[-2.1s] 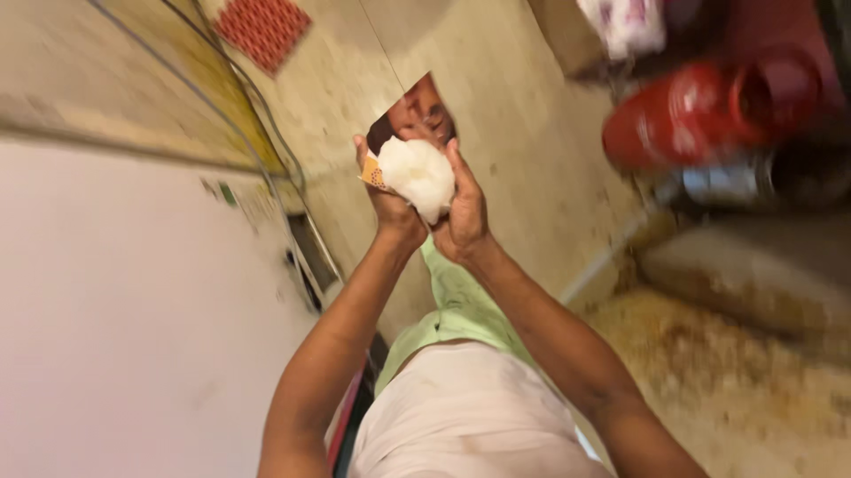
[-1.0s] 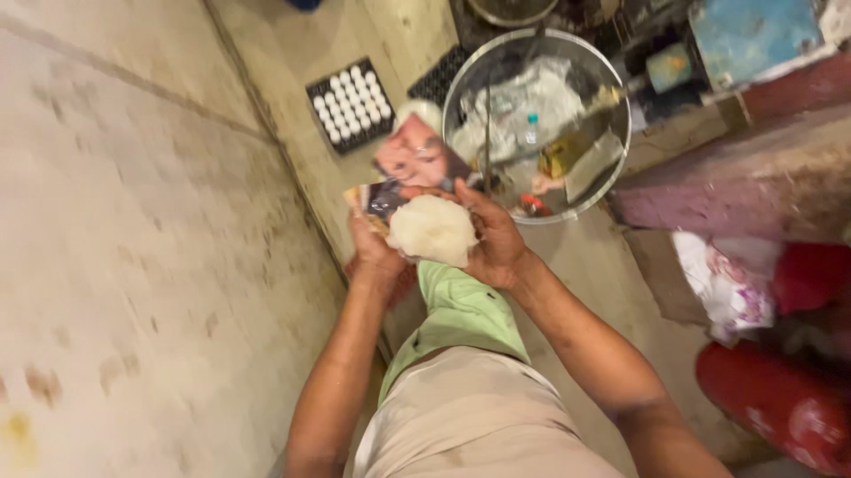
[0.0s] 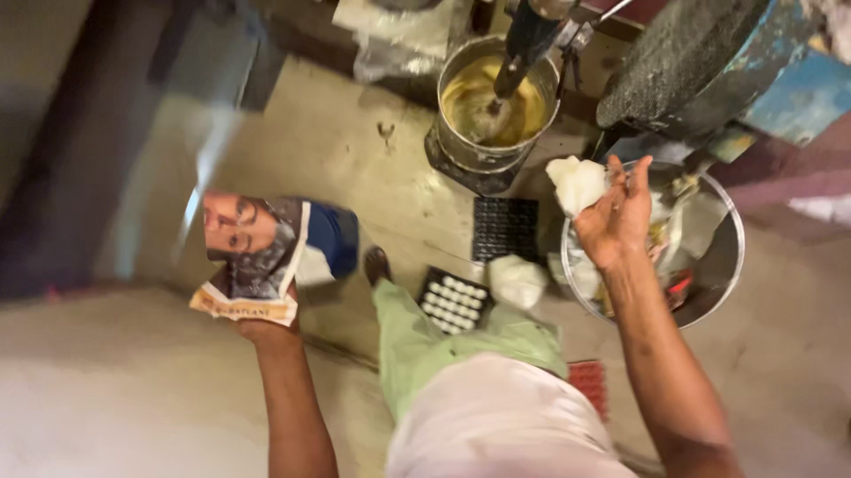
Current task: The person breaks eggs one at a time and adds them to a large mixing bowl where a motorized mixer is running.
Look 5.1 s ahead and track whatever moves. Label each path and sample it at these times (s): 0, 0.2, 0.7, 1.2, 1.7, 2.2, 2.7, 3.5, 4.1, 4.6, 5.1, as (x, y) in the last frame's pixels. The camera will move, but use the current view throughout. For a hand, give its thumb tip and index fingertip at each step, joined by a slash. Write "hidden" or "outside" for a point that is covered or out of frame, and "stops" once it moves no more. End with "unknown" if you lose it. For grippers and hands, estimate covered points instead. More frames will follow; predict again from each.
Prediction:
white lump of fat: (577, 183) (563, 152) (538, 109) (529, 107) hidden hidden hidden hidden hidden hidden hidden
printed paper with a woman's face: (253, 256) (231, 173) (287, 25) outside (464, 22) (460, 36) (450, 14) outside outside outside (475, 5)
left hand: (203, 277)/(220, 248) (181, 197)/(204, 169) (232, 25)/(261, 14) outside outside outside/(452, 3) outside outside outside outside outside
right hand: (652, 155)/(603, 145) (632, 125)/(592, 130) (589, 81)/(561, 86) (580, 104)/(570, 100) (566, 108)/(563, 104) (544, 46)/(536, 40) (487, 101)/(535, 87) (625, 165)/(639, 157) (529, 94)/(556, 102) (559, 60)/(565, 65) (510, 102)/(531, 84)

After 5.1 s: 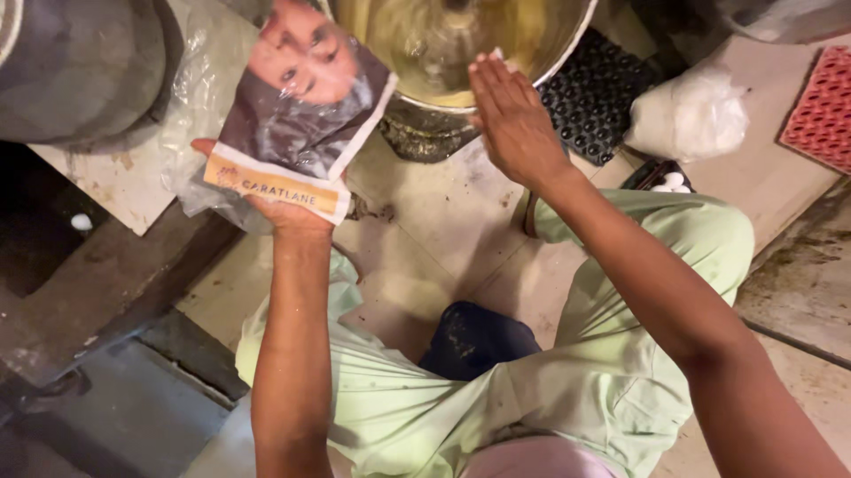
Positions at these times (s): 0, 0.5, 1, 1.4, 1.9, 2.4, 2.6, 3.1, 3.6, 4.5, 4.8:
printed paper with a woman's face: (302, 113) (342, 110) (442, 66) (400, 129) (381, 158) (379, 139) (377, 135) (372, 134) (355, 131) (314, 116) (307, 108)
left hand: (197, 151)/(250, 90) (229, 137)/(290, 81) (356, 127)/(387, 106) (275, 127)/(335, 87) (309, 116)/(368, 71) (309, 97)/(369, 48) (312, 92)/(371, 42) (333, 117)/(382, 79) (348, 127)/(389, 100) (304, 102)/(339, 73) (301, 101)/(335, 72)
right hand: (485, 114)/(477, 63) (427, 109)/(424, 114) (515, 41)/(512, 58) (505, 77)/(492, 89) (470, 66)/(481, 57) (422, 59)/(404, 63) (433, 71)/(393, 70) (432, 136)/(376, 151) (431, 152)/(372, 184) (486, 198)/(487, 120) (553, 114)/(550, 127)

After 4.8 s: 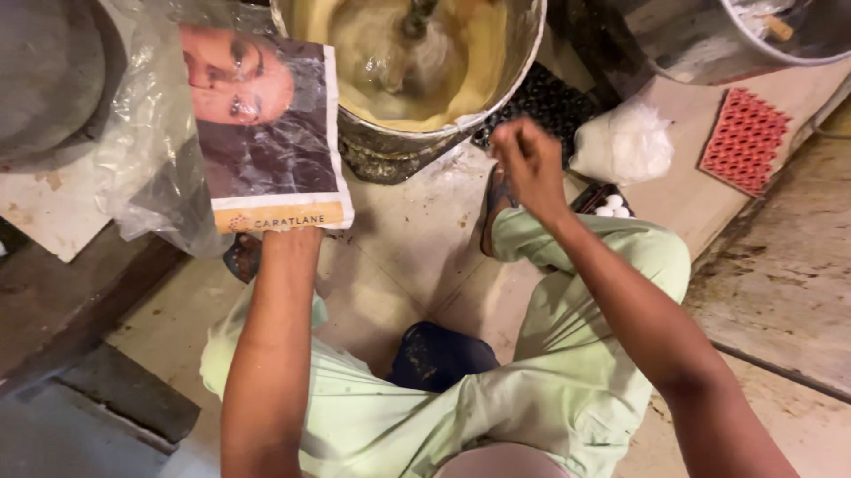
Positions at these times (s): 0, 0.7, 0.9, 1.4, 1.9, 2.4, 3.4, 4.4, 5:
printed paper with a woman's face: (263, 133) (255, 145) (255, 145) (255, 139) (326, 144) (339, 152) (293, 147) (297, 142) (282, 143)
left hand: (256, 126)/(292, 97) (244, 136)/(277, 105) (244, 137)/(275, 106) (243, 134)/(275, 103) (292, 140)/(324, 111) (299, 126)/(341, 87) (272, 148)/(300, 120) (277, 143)/(301, 118) (263, 147)/(284, 120)
right hand: (502, 136)/(500, 149) (469, 140)/(459, 130) (423, 142)/(414, 130) (436, 116)/(444, 87) (418, 207)/(406, 103) (400, 245)/(355, 130) (447, 117)/(443, 118) (416, 140)/(441, 54) (499, 144)/(486, 112)

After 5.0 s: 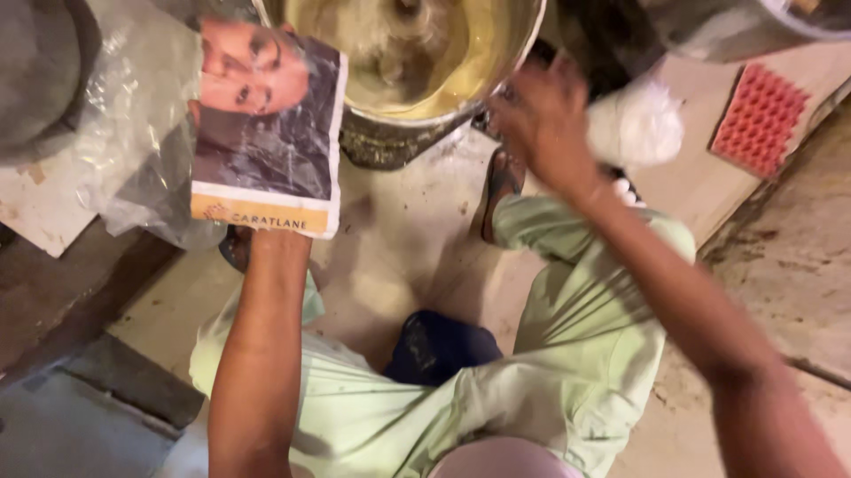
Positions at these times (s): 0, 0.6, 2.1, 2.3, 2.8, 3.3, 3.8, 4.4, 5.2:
printed paper with a woman's face: (269, 129) (259, 131) (293, 129) (304, 127) (290, 133) (318, 142) (297, 138) (246, 113) (193, 118)
left hand: (248, 133)/(271, 103) (239, 130)/(259, 100) (278, 122)/(292, 85) (293, 134)/(303, 95) (292, 151)/(307, 129) (316, 138)/(330, 115) (337, 147)/(351, 135) (272, 109)/(284, 96) (166, 76)/(169, 59)
right hand: (500, 133)/(488, 99) (413, 131)/(405, 120) (355, 149)/(338, 81) (293, 164)/(264, 101) (357, 177)/(324, 184) (357, 119)/(338, 94) (358, 173)/(321, 180) (443, 136)/(446, 78) (444, 129)/(435, 116)

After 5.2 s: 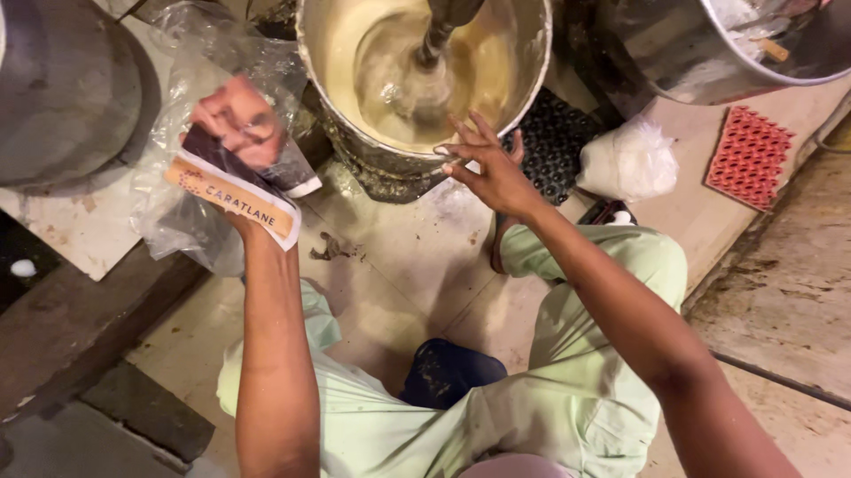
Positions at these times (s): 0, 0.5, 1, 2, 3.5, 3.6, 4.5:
printed paper with a woman's face: (242, 159) (178, 146) outside hidden hidden hidden hidden
left hand: (220, 127)/(222, 114) (125, 139)/(122, 128) outside/(27, 240) (277, 175)/(218, 142) (326, 171)/(287, 119) (333, 168)/(292, 113) (435, 116)/(372, 29)
right hand: (448, 167)/(440, 156) (432, 119)/(447, 88) (437, 156)/(441, 108) (464, 174)/(465, 167) (591, 222)/(598, 219) (592, 222)/(601, 219) (704, 186)/(699, 177)

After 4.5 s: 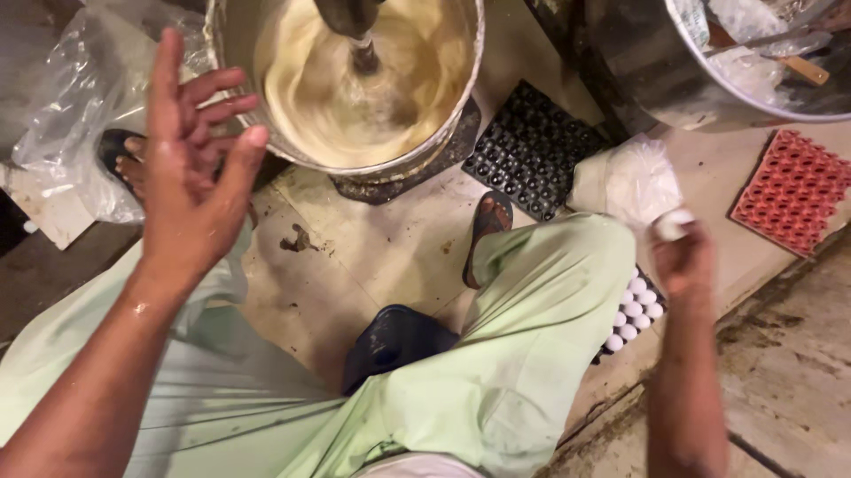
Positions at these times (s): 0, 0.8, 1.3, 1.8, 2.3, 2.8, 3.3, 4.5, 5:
white egg: (674, 224) (386, 106) (334, 113) (334, 109) (326, 101) (307, 89) (306, 100) hidden hidden
left hand: (260, 139)/(164, 54) (306, 183)/(289, 119) (333, 128)/(336, 81) (318, 111)/(330, 86) (308, 110)/(318, 77) (296, 108)/(299, 64) (322, 118)/(320, 75) unknown
right hand: (681, 217)/(678, 206) (371, 116)/(370, 92) (342, 90)/(342, 96) (341, 116)/(332, 89) (349, 110)/(328, 75) (336, 116)/(308, 67) (333, 127)/(305, 57) (590, 295)/(593, 305) (564, 286)/(569, 294)

